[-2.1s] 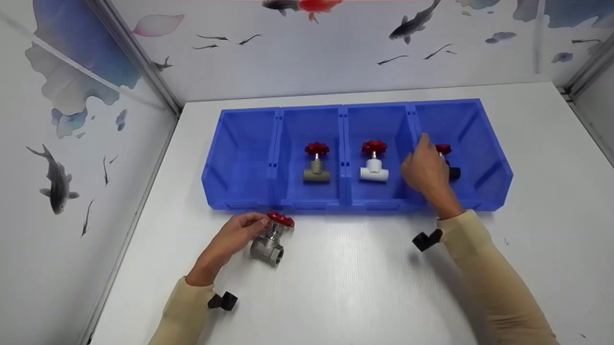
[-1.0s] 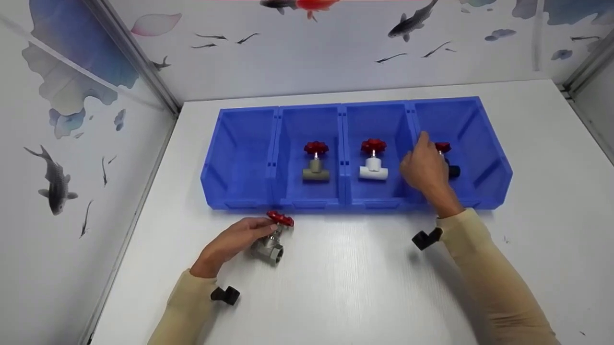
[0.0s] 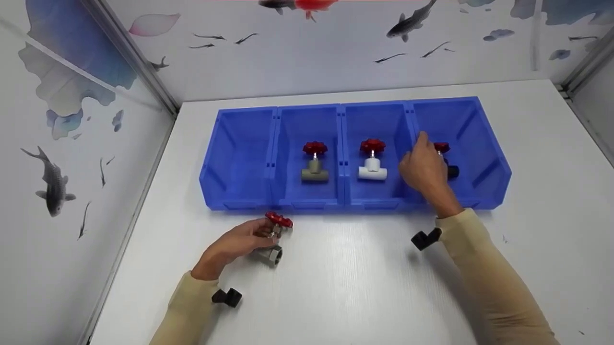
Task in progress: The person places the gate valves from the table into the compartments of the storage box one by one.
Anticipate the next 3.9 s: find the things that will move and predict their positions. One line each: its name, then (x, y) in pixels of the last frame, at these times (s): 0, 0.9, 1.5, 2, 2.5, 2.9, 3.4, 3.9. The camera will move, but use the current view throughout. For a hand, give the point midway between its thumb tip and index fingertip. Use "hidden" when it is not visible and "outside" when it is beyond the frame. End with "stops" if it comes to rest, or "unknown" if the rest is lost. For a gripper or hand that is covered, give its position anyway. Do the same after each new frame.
silver metal gate valve with red handwheel: (272, 240) (271, 241) (270, 240) (269, 238) (269, 238) (269, 239) (264, 238) (253, 234)
left hand: (284, 237) (285, 239) (283, 232) (281, 227) (282, 230) (282, 235) (278, 236) (267, 227)

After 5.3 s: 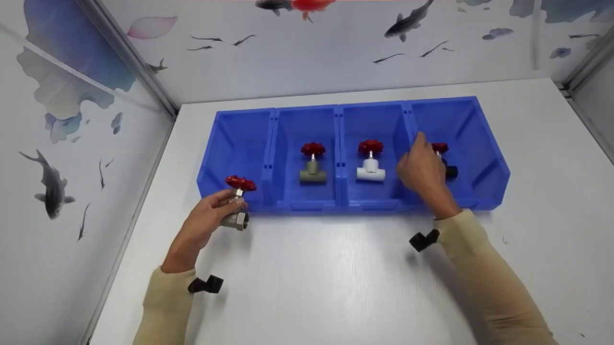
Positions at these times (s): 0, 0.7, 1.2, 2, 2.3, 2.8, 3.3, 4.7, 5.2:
silver metal gate valve with red handwheel: (237, 204) (239, 189) (239, 182) (239, 174) (244, 172) (247, 170) (249, 167) stops
left hand: (247, 196) (249, 181) (246, 173) (249, 166) (253, 165) (257, 164) (259, 161) stops

